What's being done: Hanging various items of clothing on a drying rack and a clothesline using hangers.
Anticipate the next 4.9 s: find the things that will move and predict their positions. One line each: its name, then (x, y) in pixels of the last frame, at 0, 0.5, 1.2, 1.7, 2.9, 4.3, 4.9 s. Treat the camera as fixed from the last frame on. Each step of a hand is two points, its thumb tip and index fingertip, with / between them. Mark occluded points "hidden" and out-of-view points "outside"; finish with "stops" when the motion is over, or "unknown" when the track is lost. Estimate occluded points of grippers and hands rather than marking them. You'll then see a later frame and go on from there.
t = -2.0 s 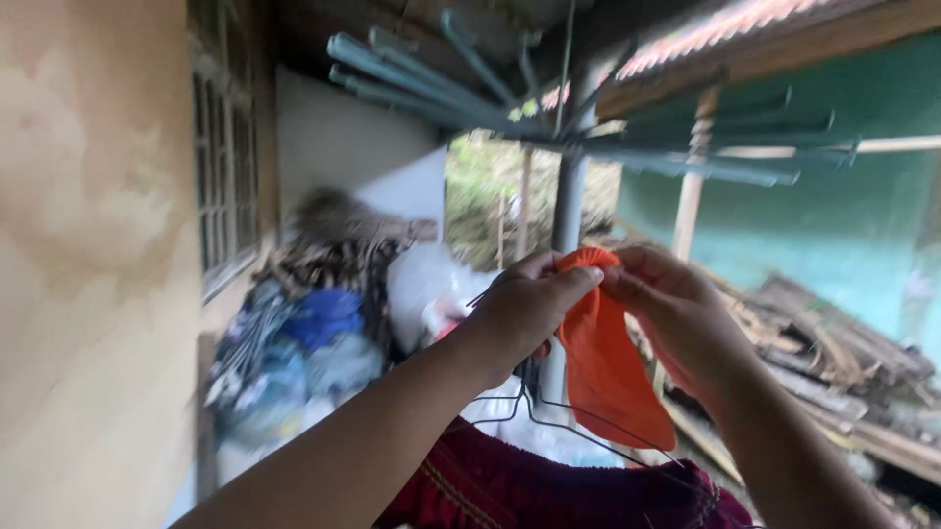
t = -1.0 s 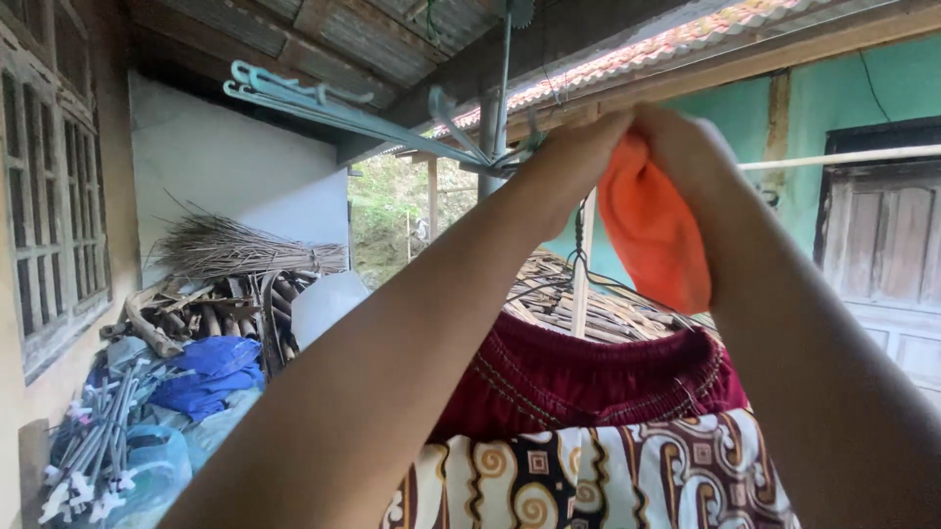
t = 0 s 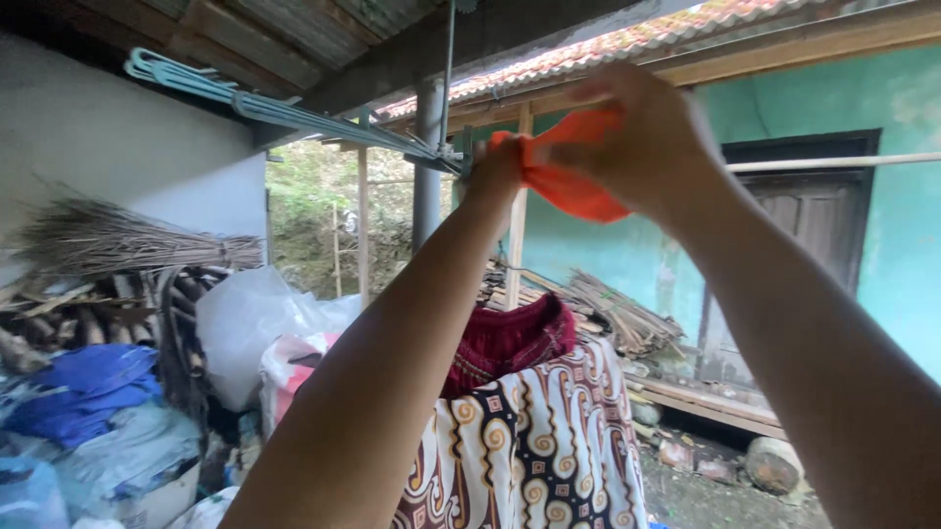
orange sock: (570, 169) (545, 176) (553, 165) (603, 177) stops
maroon garment on a hanger: (512, 341) (492, 333) (474, 347) (512, 397) outside outside outside
batik shirt on a hanger: (529, 448) (515, 433) (489, 432) (528, 487) outside outside outside
teal folding multi-arm hanger: (441, 159) (440, 160) (454, 161) (485, 162) stops
left hand: (516, 140)/(513, 146) (486, 144)/(494, 175) (475, 166)/(493, 201) (546, 207)/(559, 241) outside outside unknown
right hand: (558, 149)/(580, 107) (562, 182)/(569, 137) (543, 177)/(557, 171) (724, 263)/(708, 266) outside unknown

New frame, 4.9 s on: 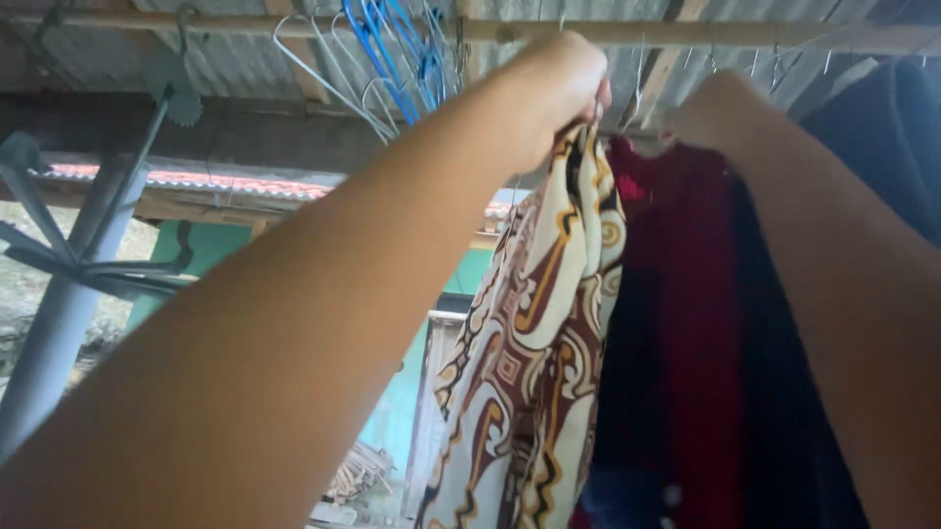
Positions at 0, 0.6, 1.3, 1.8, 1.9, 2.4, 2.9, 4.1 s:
maroon garment on a hanger: (679, 323) (584, 336) (597, 321) (661, 192) stops
batik shirt on a hanger: (529, 345) (408, 319) (469, 334) (411, 345) (388, 338) (385, 311) stops
bunch of blue hangers: (394, 59) (394, 59) (394, 59) (360, 127) (351, 128) (338, 179) (340, 179) (355, 139)
bunch of wire hangers: (335, 76) (335, 76) (335, 76) (333, 186) (324, 186) (308, 183) (275, 94) (316, 165)
left hand: (593, 81)/(602, 100) (470, 161)/(476, 182) (475, 97)/(473, 113) (359, 94)/(346, 91) (348, 88)/(337, 69) (371, 90)/(375, 55) (363, 95)/(365, 59) (344, 121)/(350, 106)
right hand: (665, 131)/(683, 135) (587, 94)/(602, 95) (589, 120)/(594, 116) (451, 76)/(456, 63) (437, 94)/(437, 56) (400, 83)/(435, 71) (441, 100)/(451, 48) (481, 149)/(492, 153)

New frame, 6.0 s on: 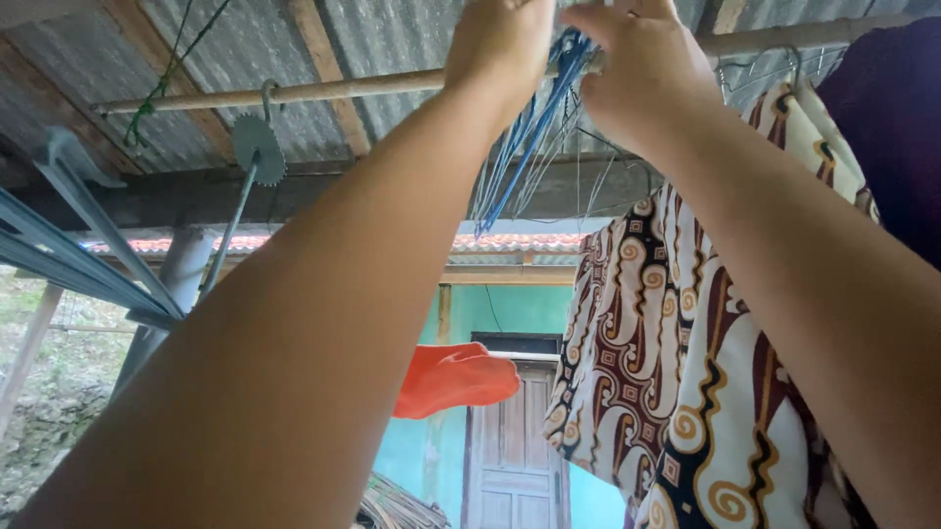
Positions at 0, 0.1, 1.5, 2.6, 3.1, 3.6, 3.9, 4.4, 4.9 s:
bunch of blue hangers: (532, 125) (530, 134) (550, 134) (508, 205) (508, 205) hidden hidden hidden hidden
bunch of wire hangers: (493, 169) (490, 170) (502, 142) (499, 211) (494, 435) outside outside hidden hidden
left hand: outside (559, 5)/(545, 42) (463, 93)/(459, 92) (478, 219)/(475, 228) (454, 393)/(459, 387) outside outside unknown
right hand: (599, 79)/(566, 5) (586, 96)/(560, 42) (580, 151)/(579, 103) (528, 360)/(540, 364) (571, 527)/outside outside outside unknown

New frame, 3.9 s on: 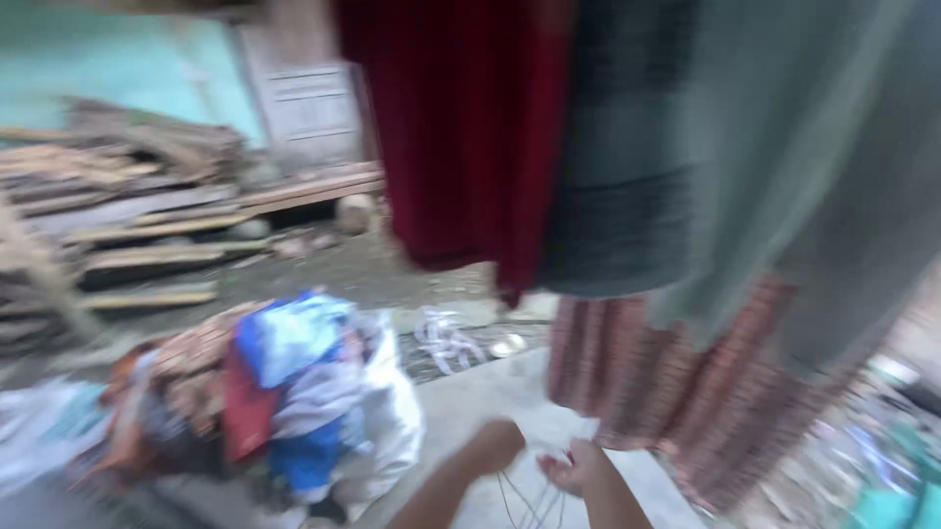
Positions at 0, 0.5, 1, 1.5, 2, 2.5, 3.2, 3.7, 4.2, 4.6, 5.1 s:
bunch of wire hangers: (532, 497) outside outside outside (866, 459) (791, 314) (783, 242) (828, 220) (860, 219) (888, 222) outside
left hand: (516, 451)/(512, 452) outside outside outside outside/(938, 419) (856, 269)/(851, 273) (832, 204)/(837, 200) (845, 184)/(852, 184) (885, 179)/(884, 188) (913, 187)/(915, 196) outside
right hand: (570, 446)/(564, 453) outside outside outside (891, 408)/(865, 420) (799, 277)/(791, 287) (804, 218)/(794, 228) (835, 193)/(827, 203) (870, 188)/(865, 199) (897, 196)/(892, 205) outside

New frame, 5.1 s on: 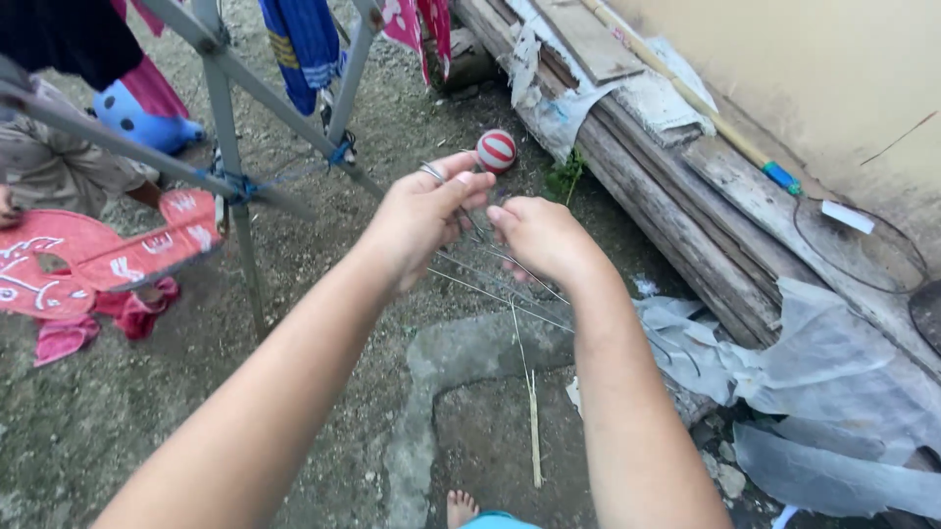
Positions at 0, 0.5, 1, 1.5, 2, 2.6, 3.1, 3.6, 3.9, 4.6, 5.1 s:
bunch of wire hangers: (515, 287) (416, 182) (418, 152) (482, 133) (486, 196) (289, 342) (108, 332) outside outside outside outside
left hand: (468, 173)/(479, 155) (449, 92)/(471, 97) (470, 38)/(489, 57) (533, 68)/(544, 84) (559, 153)/(578, 146) (427, 292)/(448, 300) (222, 346)/(233, 358) outside outside outside outside
right hand: (492, 213)/(501, 243) (437, 96)/(423, 116) (453, 74)/(448, 110) (506, 106)/(504, 114) (547, 181)/(549, 195) (406, 317)/(403, 329) (195, 366)/(210, 395) outside outside outside outside

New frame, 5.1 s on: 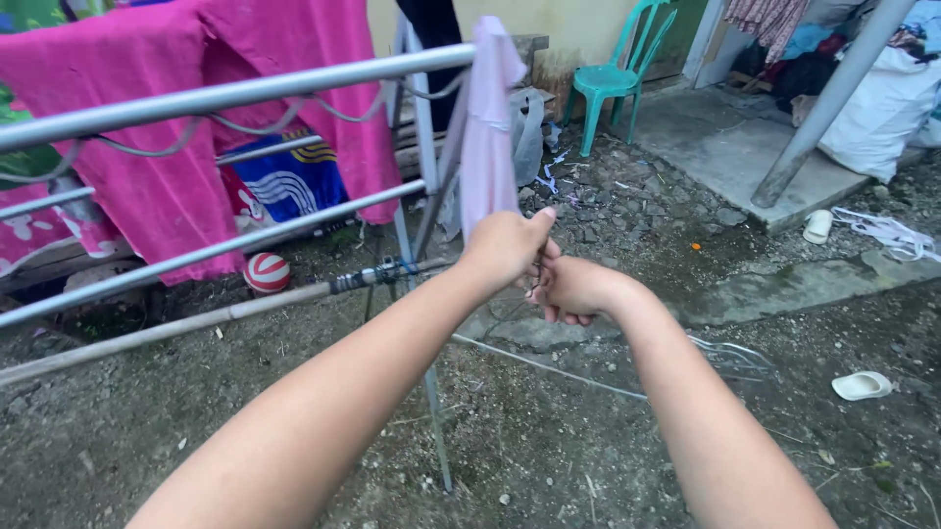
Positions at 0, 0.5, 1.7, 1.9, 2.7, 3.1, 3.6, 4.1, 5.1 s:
bunch of wire hangers: (566, 345) (409, 331) (370, 295) (366, 283) (369, 295) (325, 280) (261, 258) (261, 258) hidden
pink trousers: (198, 103) (198, 103) (198, 103) (198, 103) (198, 103) (342, 97) (319, 85) (310, 81) (203, 66)
green cartoon-print cloth: (22, 125) (22, 125) (22, 125) (22, 125) (22, 125) (22, 125) outside (79, 83) (223, 321)
left hand: (553, 212)/(552, 261) (392, 203)/(405, 236) (370, 210)/(375, 226) (361, 203)/(366, 224) (381, 215)/(373, 235) (213, 120)/(219, 145) (98, 111)/(84, 66) (174, 168)/(183, 167) (228, 250)/(266, 285)
right hand: (534, 295)/(542, 302) (417, 267)/(429, 271) (419, 244)/(426, 244) (419, 249)/(429, 241) (394, 234)/(400, 227) (243, 203)/(263, 213) (150, 198)/(175, 209) (222, 216)/(233, 232) (361, 274)/(351, 289)

